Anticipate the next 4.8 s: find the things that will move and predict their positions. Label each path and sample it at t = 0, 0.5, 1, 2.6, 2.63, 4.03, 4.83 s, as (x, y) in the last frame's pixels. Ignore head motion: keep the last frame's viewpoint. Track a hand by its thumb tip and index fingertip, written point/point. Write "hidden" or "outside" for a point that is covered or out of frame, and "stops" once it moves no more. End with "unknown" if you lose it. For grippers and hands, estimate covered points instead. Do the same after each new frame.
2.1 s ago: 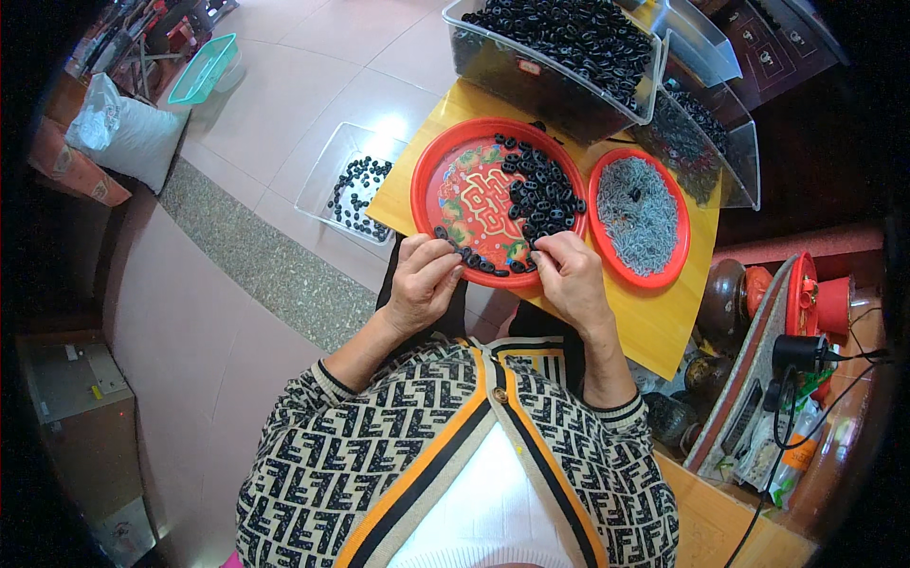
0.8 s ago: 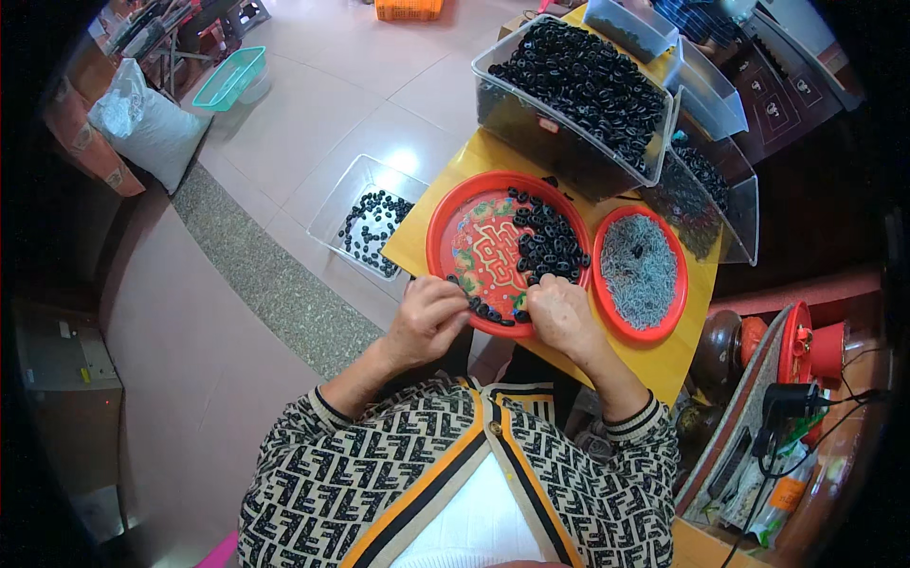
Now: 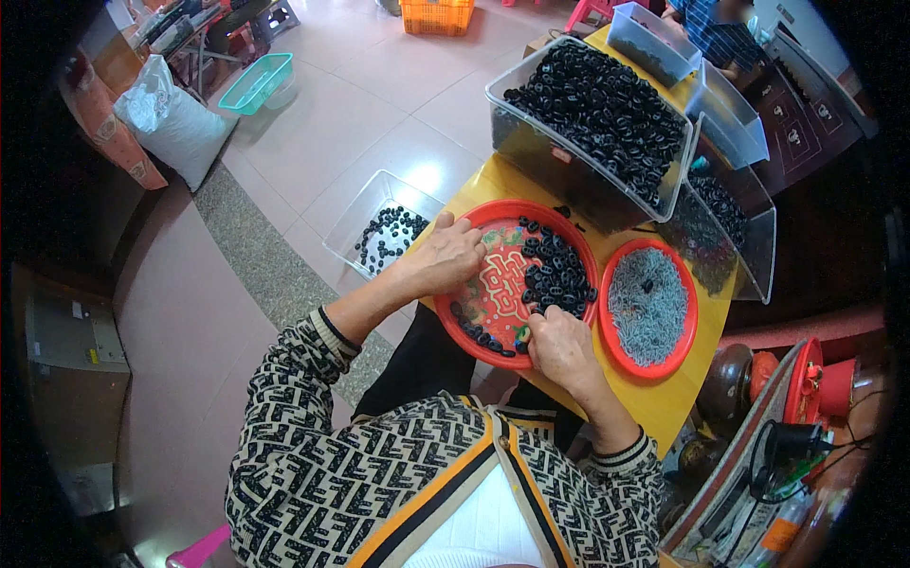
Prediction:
small black plastic insert: hidden (519, 308) (517, 314) (571, 326) (569, 327) (543, 313) (523, 322)
left hand: (468, 261)/(468, 255) (484, 287)/(487, 277) (501, 316)/(501, 299) (515, 346)/(525, 337) (517, 347)/(526, 338) (511, 323)/(524, 306) (501, 331)/(510, 309)
right hand: (539, 336)/(542, 331) (522, 307)/(523, 310) (517, 318)/(518, 312) (575, 327)/(575, 326) (573, 328)/(574, 327) (549, 320)/(549, 309) (523, 325)/(522, 314)

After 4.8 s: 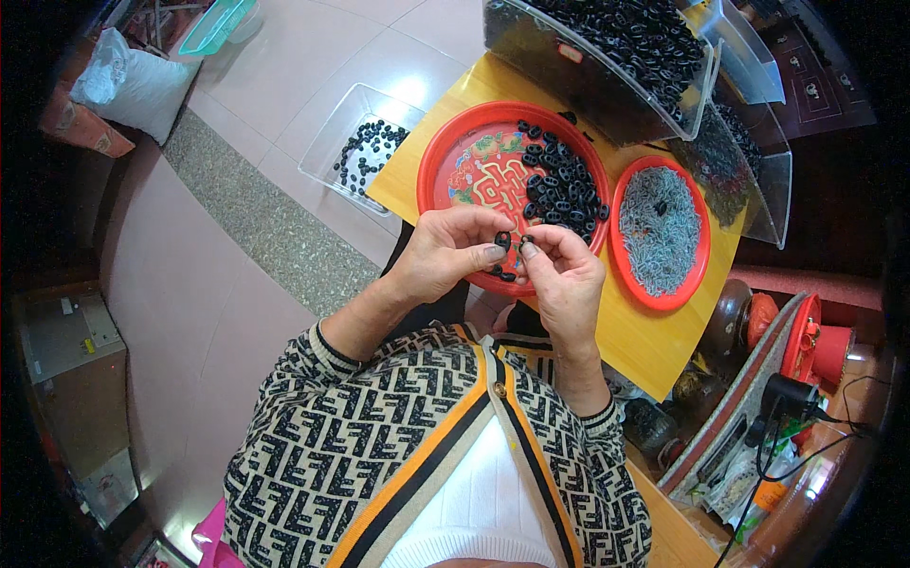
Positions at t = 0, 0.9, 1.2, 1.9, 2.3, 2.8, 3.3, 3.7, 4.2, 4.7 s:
small black plastic insert: (526, 241) (517, 247) (516, 248) (516, 254) (515, 257) (516, 245) hidden hidden hidden hidden
left hand: (500, 254)/(511, 227) (504, 253)/(508, 235) (506, 254)/(510, 237) (506, 260)/(510, 245) (505, 264)/(508, 249) (503, 255)/(511, 237) (485, 253)/(490, 228) (484, 257)/(490, 237) (482, 264)/(491, 249) (454, 141)/(465, 133)
right hand: (526, 246)/(525, 233) (523, 250)/(517, 230) (525, 250)/(519, 233) (523, 251)/(516, 240) (521, 257)/(514, 241) (519, 246)/(512, 234) (729, 173)/(725, 164) (581, 238)/(584, 229) (538, 247)/(535, 240) (544, 255)/(552, 252)

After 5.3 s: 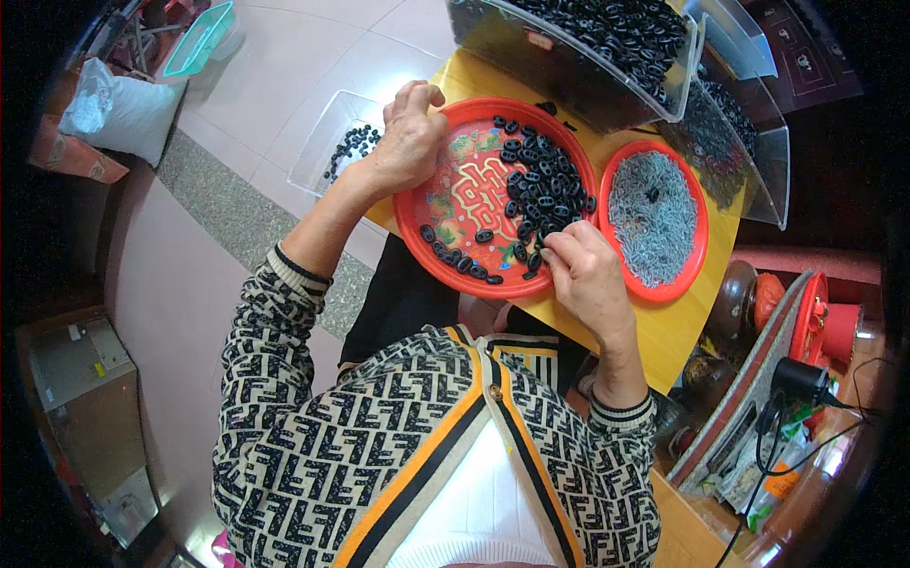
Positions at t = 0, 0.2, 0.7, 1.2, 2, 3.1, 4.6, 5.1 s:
small black plastic insert: hidden hidden hidden (509, 239) (497, 236) (542, 241) (521, 241) (521, 237)
left hand: (438, 141)/(444, 130) (442, 137)/(443, 129) (440, 146)/(443, 146) (462, 205)/(469, 197) (484, 236)/(487, 210) (485, 242)/(496, 234) (494, 246)/(503, 223) (497, 244)/(499, 234)
right hand: (552, 253)/(554, 250) (539, 290)/(540, 281) (542, 298)/(537, 287) (516, 243)/(511, 235) (502, 242)/(503, 232) (547, 244)/(546, 234) (522, 248)/(523, 233) (528, 242)/(528, 226)

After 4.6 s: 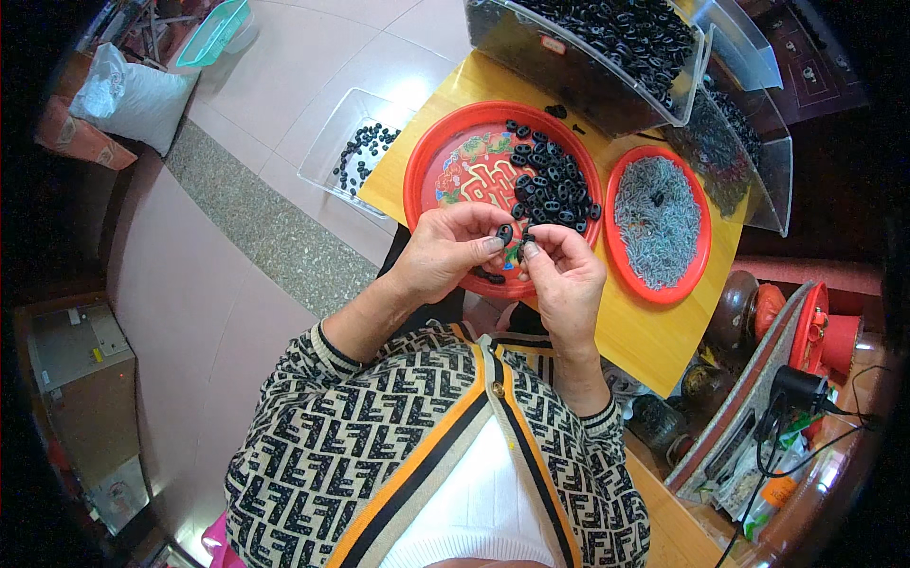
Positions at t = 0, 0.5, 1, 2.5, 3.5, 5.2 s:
small black plastic insert: (528, 239) (527, 234) (525, 232) (509, 249) (509, 259) hidden
black oval plastic shell: (505, 234) (504, 239) (502, 250) (497, 250) (502, 259) hidden
left hand: (501, 242)/(511, 220) (504, 240)/(506, 230) (500, 260)/(513, 238) (497, 263)/(503, 241) (500, 269)/(504, 251) (412, 195)/(407, 180)
right hand: (528, 245)/(529, 230) (534, 239)/(534, 223) (532, 237)/(532, 222) (513, 254)/(510, 240) (516, 257)/(508, 245) (559, 389)/(553, 390)

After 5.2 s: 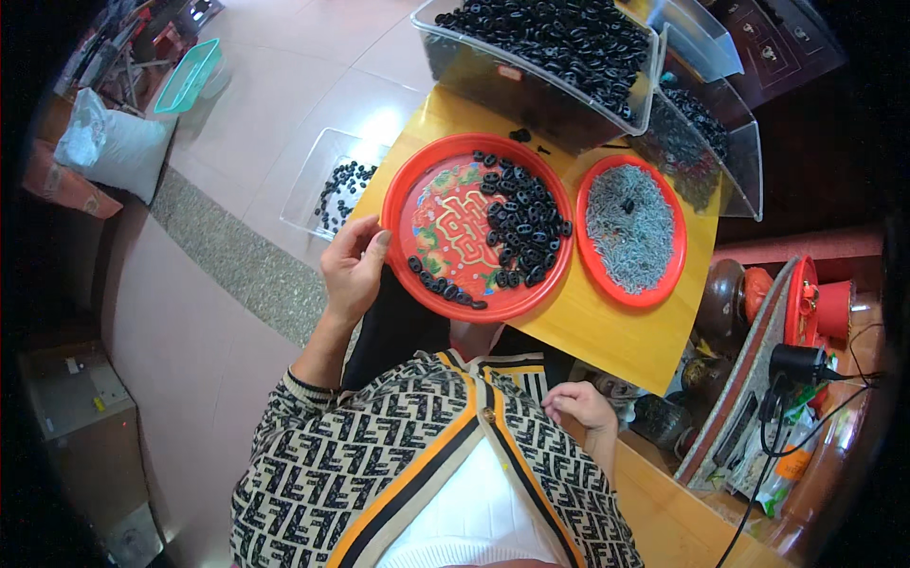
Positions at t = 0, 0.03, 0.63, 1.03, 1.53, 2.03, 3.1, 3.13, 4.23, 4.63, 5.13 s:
small black plastic insert: hidden hidden hidden hidden hidden hidden (486, 261) (484, 261) (471, 275) (481, 265) (512, 259)
left hand: (386, 235)/(380, 222) (385, 235)/(379, 221) (395, 222)/(391, 210) (468, 222)/(472, 213) (470, 215)/(473, 205) (475, 217)/(480, 203) (436, 250)/(441, 241) (438, 252)/(442, 242) (464, 280)/(469, 261) (477, 274)/(482, 255) (456, 266)/(459, 244)
right hand: (553, 401)/(547, 403) (560, 395)/(554, 399) (557, 360)/(553, 362) (559, 369)/(559, 366) (561, 389)/(557, 383) (508, 266)/(515, 266) (489, 271)/(494, 261) (488, 270)/(492, 260) (477, 280)/(475, 273) (485, 269)/(481, 257) (515, 255)/(511, 251)

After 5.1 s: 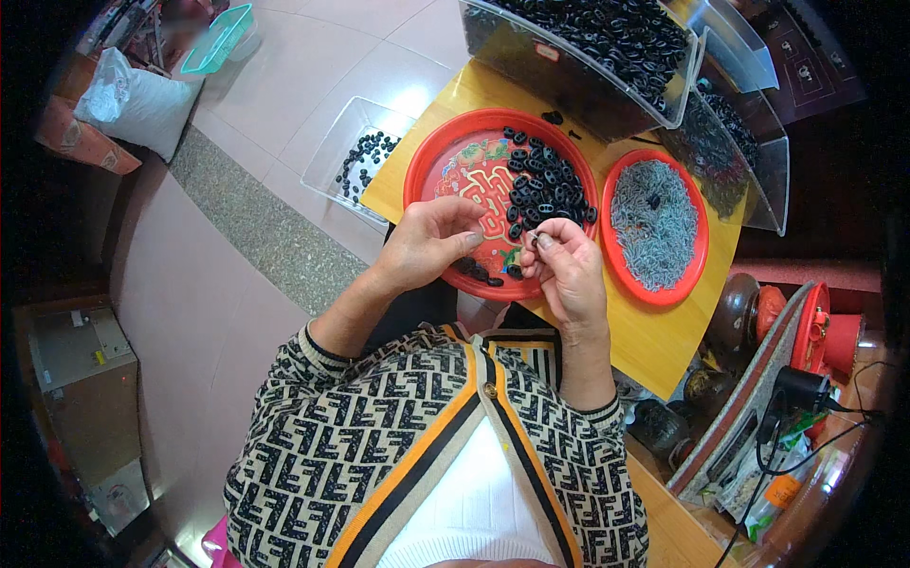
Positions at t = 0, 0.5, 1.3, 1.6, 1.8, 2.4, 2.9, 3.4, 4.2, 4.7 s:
small black plastic insert: (537, 239) (562, 252) (531, 251) (518, 241) (513, 238) (509, 243) (505, 245) (500, 245) (503, 256) (510, 246)
black oval plastic shell: hidden hidden (496, 226) (486, 230) (485, 234) (488, 242) (493, 247) (491, 246) (496, 256) (504, 246)
left hand: (480, 239)/(485, 217) (502, 221)/(513, 210) (491, 225)/(502, 210) (486, 243)/(498, 215) (485, 246)/(494, 217) (488, 255)/(495, 229) (494, 258)/(503, 234) (492, 254)/(502, 234) (495, 264)/(504, 247) (503, 262)/(513, 232)
right hand: (542, 235)/(538, 231) (568, 247)/(563, 242) (535, 246)/(533, 238) (523, 241)/(523, 233) (517, 240)/(519, 232) (511, 246)/(513, 240) (507, 247)/(509, 242) (505, 246)/(507, 240) (509, 256)/(509, 251) (518, 244)/(514, 243)

